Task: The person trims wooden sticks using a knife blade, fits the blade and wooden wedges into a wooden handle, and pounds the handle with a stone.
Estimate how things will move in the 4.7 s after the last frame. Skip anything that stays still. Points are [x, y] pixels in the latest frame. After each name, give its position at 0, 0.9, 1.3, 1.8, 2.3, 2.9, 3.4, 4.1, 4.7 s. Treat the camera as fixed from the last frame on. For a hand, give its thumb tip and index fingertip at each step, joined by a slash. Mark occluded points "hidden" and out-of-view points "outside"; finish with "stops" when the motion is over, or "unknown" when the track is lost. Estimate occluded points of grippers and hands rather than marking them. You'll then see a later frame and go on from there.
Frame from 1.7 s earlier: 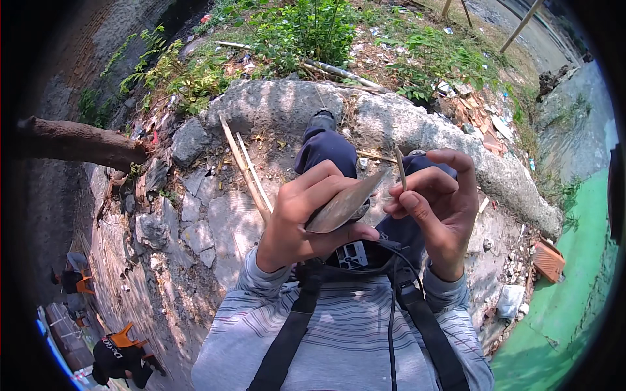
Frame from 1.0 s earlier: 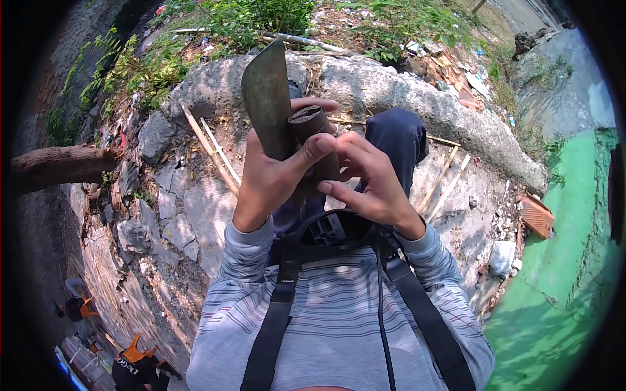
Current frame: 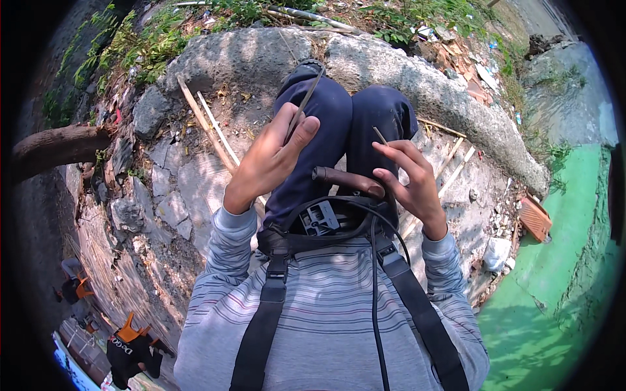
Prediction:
metal machete blade: [297, 114] [306, 108] [251, 83] [269, 75] [297, 75] [422, 71] [432, 64] [398, 89] [365, 111]
small thin wooden stick: [380, 138] [360, 109] [355, 100] [344, 56] [345, 75] [345, 94] [371, 115] [379, 110] [386, 115]
left hand: [313, 122]/[300, 131] [350, 132]/[355, 117] [326, 87]/[335, 74] [310, 51]/[320, 42] [220, 54]/[301, 35] [319, 97]/[317, 92] [350, 113]/[360, 113] [364, 112]/[372, 124] [364, 123]/[363, 140]
right hand: [380, 174]/[378, 146] [382, 119]/[397, 97] [323, 166]/[332, 90] [307, 133]/[297, 140] [322, 112]/[312, 121] [393, 106]/[406, 91] [392, 109]/[415, 89] [418, 121]/[419, 117] [382, 149]/[394, 134]

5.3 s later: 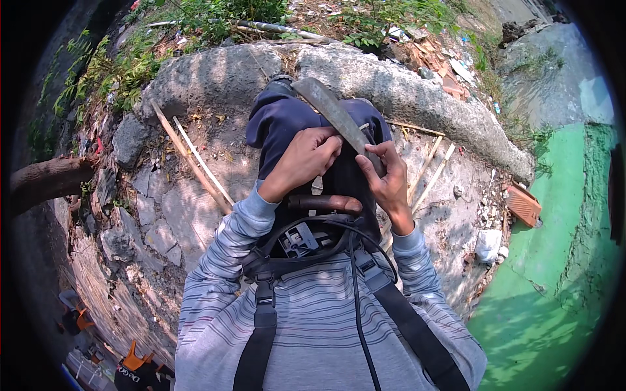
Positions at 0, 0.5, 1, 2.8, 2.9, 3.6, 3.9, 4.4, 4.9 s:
metal machete blade: [341, 120] [342, 120] [347, 120] [343, 120] [343, 120] [345, 118] [357, 115] [339, 124] [376, 105]
small thin wooden stick: [361, 129] [361, 128] [349, 136] [363, 135] [363, 135] [361, 136] [354, 139] [361, 134] [355, 137]
left hand: [340, 139]/[334, 156] [338, 139]/[332, 157] [339, 139]/[333, 157] [341, 139]/[326, 126] [341, 139]/[322, 125] [342, 145]/[320, 141] stops
right hand: [362, 156]/[373, 151] [366, 150]/[376, 147] [364, 154]/[374, 150] [362, 159]/[371, 155] [361, 160]/[369, 155] [360, 160]/[369, 156] [371, 154]/[377, 152] [361, 159]/[368, 153] [385, 147]/[394, 142]

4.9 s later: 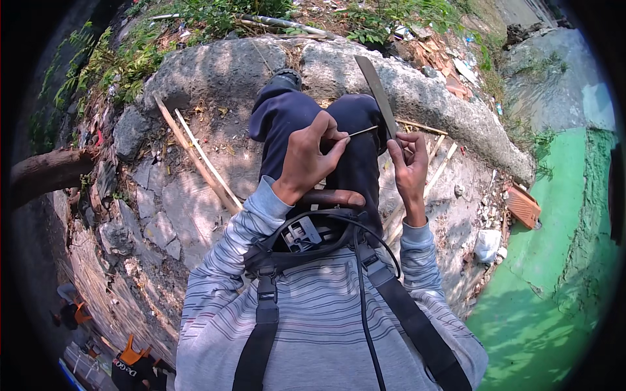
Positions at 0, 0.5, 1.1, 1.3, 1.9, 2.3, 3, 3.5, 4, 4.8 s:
metal machete blade: [382, 101] [348, 117] [314, 137] stops
brown wooden handle: [331, 197] [331, 197] [331, 197] [331, 197] [331, 197] [329, 197] [355, 206] [342, 216] [339, 216] [338, 213]
small thin wooden stick: [362, 131] [271, 109] [287, 135] [296, 139] hidden hidden hidden [406, 237] [357, 219] [361, 202]
left hand: [347, 137]/[331, 134] [260, 127]/[260, 114] [270, 149]/[273, 139] [280, 156]/[282, 145] [321, 204]/[332, 178] [319, 206]/[329, 180] [357, 220]/[364, 185] [346, 226]/[357, 194] [351, 224]/[350, 193] [351, 229]/[359, 190]
right hand: [390, 142]/[399, 138] [373, 149]/[387, 126] [346, 153]/[345, 120] [349, 159]/[354, 129] [404, 144]/[386, 133] [380, 156]/[367, 155] [382, 169]/[367, 150] [397, 247]/[450, 238] [361, 231]/[370, 226] [364, 216]/[372, 203]

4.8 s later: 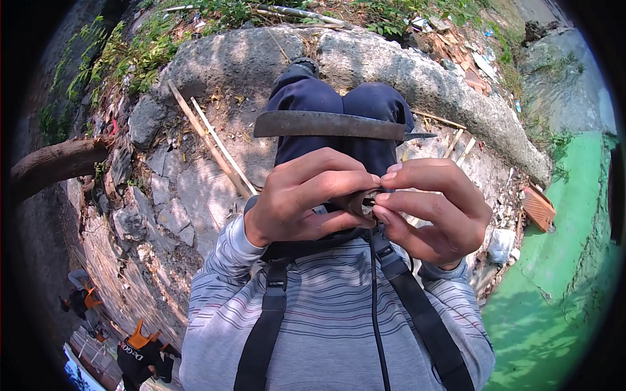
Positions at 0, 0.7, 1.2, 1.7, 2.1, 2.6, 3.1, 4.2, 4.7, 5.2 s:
metal machete blade: [335, 124] [335, 124] [335, 124] [335, 124] [335, 124] [330, 125] [332, 123] [332, 137] [462, 75] [512, 186]
brown wooden handle: [352, 202] [349, 199] [352, 203] [348, 199] [332, 181] [323, 187] [316, 202] [307, 233] [302, 227] [312, 210]
left hand: [366, 220]/[374, 179] [369, 220]/[374, 174] [370, 234]/[376, 180] [366, 221]/[372, 176] [347, 204]/[340, 160] [348, 210]/[340, 162] [338, 214]/[339, 180] [333, 240]/[322, 212] [336, 231]/[323, 201] [345, 221]/[333, 183]
right hand: [379, 206]/[388, 193] [390, 200]/[391, 189] [389, 206]/[396, 193] [396, 208]/[382, 195] [394, 140]/[389, 102] [327, 142]/[314, 114] [332, 141]/[318, 103] [335, 142]/[320, 115] [457, 64]/[470, 50] [606, 196]/[600, 165]

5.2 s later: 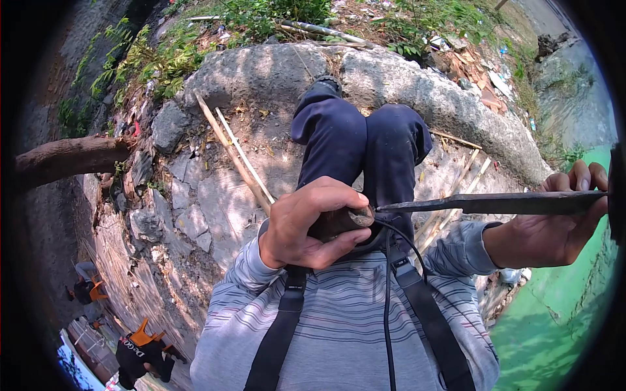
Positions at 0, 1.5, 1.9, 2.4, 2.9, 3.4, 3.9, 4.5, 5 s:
metal machete blade: [518, 203] [516, 211] [516, 225] [517, 245] [515, 202] [514, 192] [521, 199] [523, 192] [525, 194]
brown wooden handle: [340, 221] [340, 233] [343, 243] [344, 247] [342, 246] [340, 233] [337, 218] [345, 238] [349, 234]
left hand: [368, 233]/[360, 198] [368, 239]/[362, 207] [368, 247]/[361, 220] [369, 251]/[362, 224] [368, 251]/[357, 223] [368, 238]/[354, 207] [366, 230]/[345, 191] [372, 244]/[356, 210] [375, 242]/[362, 207]
right hand: [606, 207]/[600, 179] [597, 213]/[599, 183] [600, 227]/[602, 202] unknown

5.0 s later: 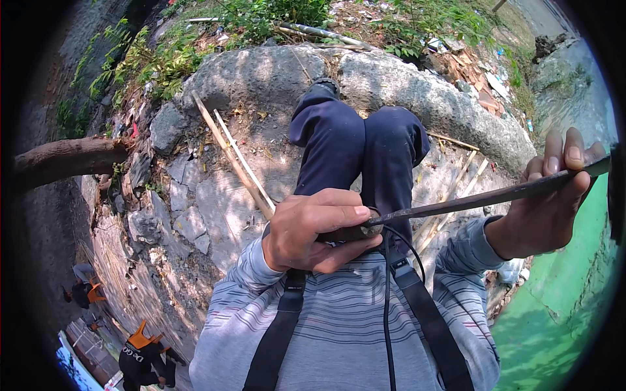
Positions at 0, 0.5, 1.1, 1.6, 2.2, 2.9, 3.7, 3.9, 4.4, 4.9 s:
metal machete blade: [518, 192] [518, 250] [514, 269] [520, 197] [510, 186] [524, 189] [523, 190] [523, 191] [517, 192] [512, 196]
brown wooden handle: [347, 234] [350, 250] [352, 243] [356, 223] [364, 242] [369, 244] [363, 243] [363, 245] [372, 247] [373, 246]
left hand: [373, 241]/[360, 207] [374, 256]/[355, 231] [373, 282]/[369, 231] [380, 233]/[382, 222] [369, 206]/[386, 243] [381, 211]/[388, 245] [372, 202]/[384, 243] [374, 206]/[385, 247] [384, 218]/[383, 254] [384, 209]/[387, 249]
right hand: [584, 195]/[588, 148] [576, 265]/[583, 248] [562, 297]/[563, 289] [576, 200]/[583, 168] unknown

